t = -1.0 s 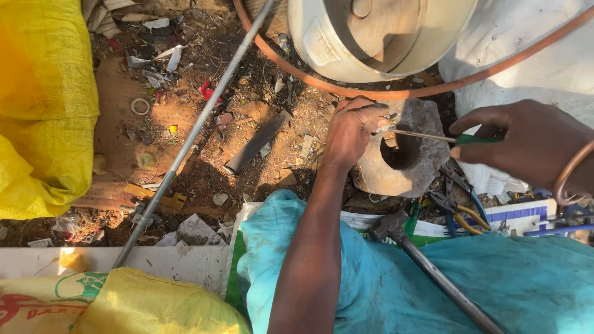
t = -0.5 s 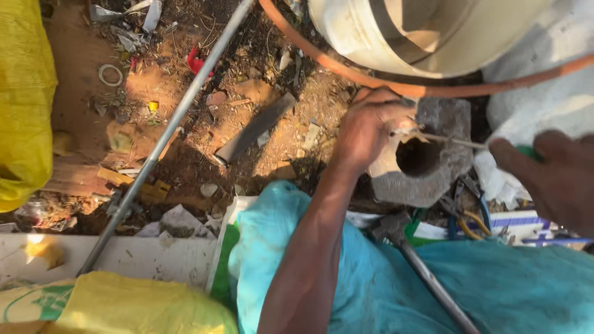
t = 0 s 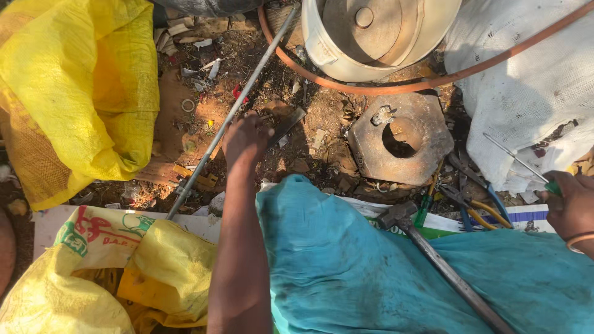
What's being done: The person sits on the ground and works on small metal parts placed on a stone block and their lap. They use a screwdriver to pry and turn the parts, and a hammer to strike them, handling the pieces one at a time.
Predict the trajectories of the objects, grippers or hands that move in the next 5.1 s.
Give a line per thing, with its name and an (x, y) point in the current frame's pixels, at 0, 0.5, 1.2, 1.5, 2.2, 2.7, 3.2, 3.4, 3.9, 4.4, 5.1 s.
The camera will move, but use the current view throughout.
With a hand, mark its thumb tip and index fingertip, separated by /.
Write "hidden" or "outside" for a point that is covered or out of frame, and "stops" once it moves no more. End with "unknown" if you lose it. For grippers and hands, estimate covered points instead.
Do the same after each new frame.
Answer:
green-handled screwdriver: (529, 168) (504, 200) (504, 200) (504, 200) (504, 200) (504, 200) (504, 200) (504, 200) (504, 200) (504, 200) (501, 196)
flat steel chisel bar: (278, 131) (315, 150) (372, 126) (379, 113) (383, 110) (383, 109) (383, 108) (371, 112) (313, 144) (314, 135) (314, 135)
steel-handled hammer: (442, 267) (442, 267) (442, 267) (442, 267) (442, 267) (432, 251) (530, 187) (433, 197) (436, 267) (453, 277) (453, 277)
left hand: (279, 132)/(267, 128) (295, 153)/(289, 141) (364, 126)/(353, 117) (374, 109)/(360, 97) (382, 100)/(367, 92) (380, 97)/(368, 94) (382, 98)/(370, 92) (373, 91)/(361, 85) (323, 120)/(302, 117) (387, 138)/(389, 101) (392, 131)/(378, 107)
right hand: (526, 180)/(531, 164) (455, 212)/(456, 199) (395, 150)/(399, 132) (406, 142)/(411, 130) (405, 155)/(419, 138) (425, 259)/(427, 243) (496, 183)/(498, 176) (423, 194)/(428, 195) (422, 270)/(435, 275) (513, 208)/(514, 200) (505, 207)/(508, 207)

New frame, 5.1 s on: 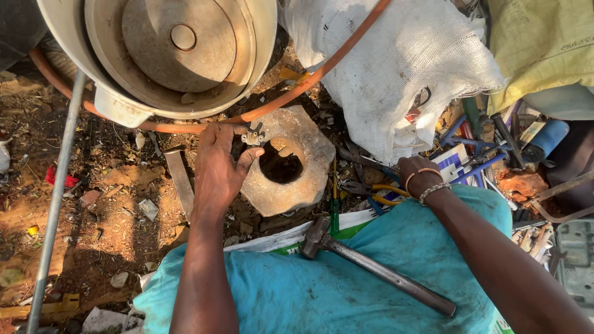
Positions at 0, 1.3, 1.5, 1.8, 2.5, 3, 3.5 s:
green-handled screwdriver: (392, 169) (301, 154) (293, 148) (286, 139) (288, 127) (351, 137) (283, 123)
small metal part with prongs: (252, 135) (257, 131) (256, 132) (257, 132) (258, 137) (266, 147) (261, 137)
left hand: (266, 152)/(243, 130) (263, 156)/(278, 131) (264, 155)/(276, 129) (259, 147)/(267, 123) (257, 146)/(262, 126) (262, 160)/(272, 140) (256, 144)/(267, 124)
right hand: (400, 171)/(402, 169) (343, 160)/(334, 137) (339, 151)/(332, 131) (345, 141)/(332, 126) (331, 128)/(343, 122) (391, 155)/(396, 148) (324, 116)/(343, 111)

